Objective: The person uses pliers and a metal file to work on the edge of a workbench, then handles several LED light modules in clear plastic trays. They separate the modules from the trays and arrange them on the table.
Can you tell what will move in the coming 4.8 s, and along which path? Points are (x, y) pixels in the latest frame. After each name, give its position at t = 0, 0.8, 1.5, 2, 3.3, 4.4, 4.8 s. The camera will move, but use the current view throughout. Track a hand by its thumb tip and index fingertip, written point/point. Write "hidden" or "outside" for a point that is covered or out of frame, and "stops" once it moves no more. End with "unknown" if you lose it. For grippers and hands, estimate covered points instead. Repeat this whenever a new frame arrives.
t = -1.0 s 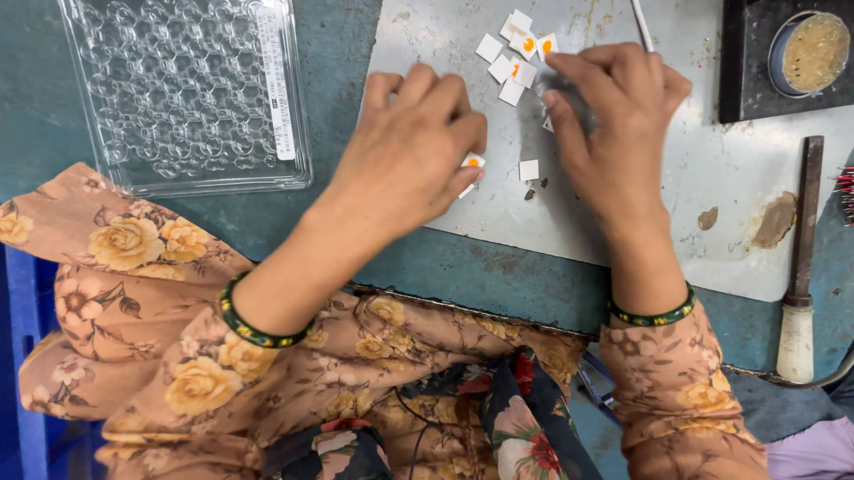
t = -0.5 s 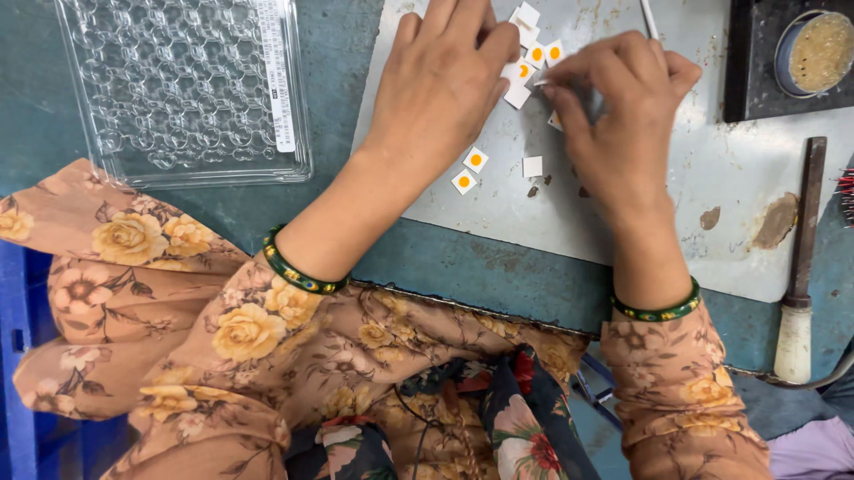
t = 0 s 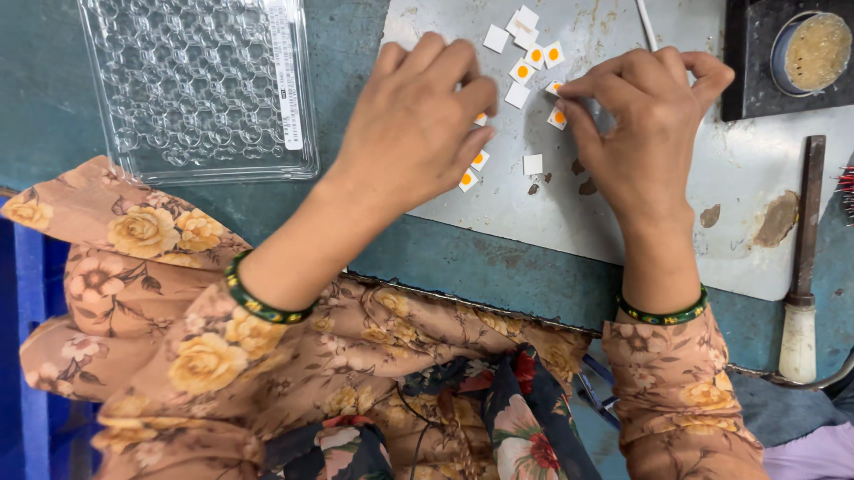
white square LED chip with orange dot: (555, 88) (538, 117) (546, 122) stops
white square LED chip with orange dot: (552, 55) (552, 55) (544, 61) (555, 81) (598, 89) stops
white square LED chip with orange dot: hidden hidden hidden hidden (496, 37) (494, 33) (466, 97)
white square LED chip with orange dot: hidden hidden hidden hidden (601, 45) (589, 54) (577, 66)
left hand: (483, 134)/(481, 111) (482, 95)/(486, 75) (457, 61)/(458, 56) unknown
right hand: (578, 112)/(573, 107) (534, 142)/(548, 135) (568, 80)/(562, 63) (573, 86)/(576, 84) (610, 59)/(617, 55) (610, 72)/(609, 68) (597, 80)/(598, 77)

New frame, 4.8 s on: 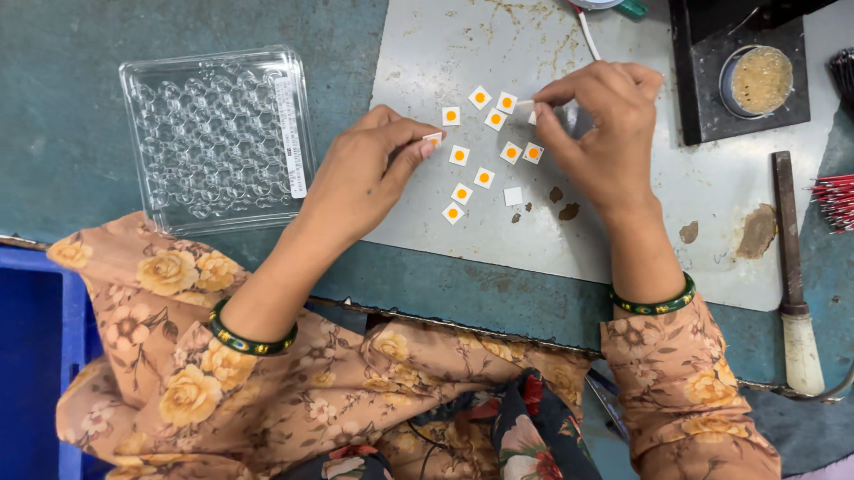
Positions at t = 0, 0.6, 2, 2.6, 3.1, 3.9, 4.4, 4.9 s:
white square LED chip with orange dot: (524, 104) (504, 129) (504, 173) stops
left hand: (429, 147)/(436, 127) (483, 191)/(477, 169) (410, 227)/(409, 214) (416, 235)/(416, 227) (399, 214)/(405, 204) (402, 211)/(409, 201) (405, 214)/(409, 203) (410, 213)/(412, 200)
right hand: (546, 113)/(545, 111) (523, 127)/(522, 126) (547, 181)/(551, 175) (532, 114)/(523, 85) (540, 121)/(537, 103) (558, 106)/(584, 78) (748, 56)/(793, 29) (723, 58)/(796, 15)

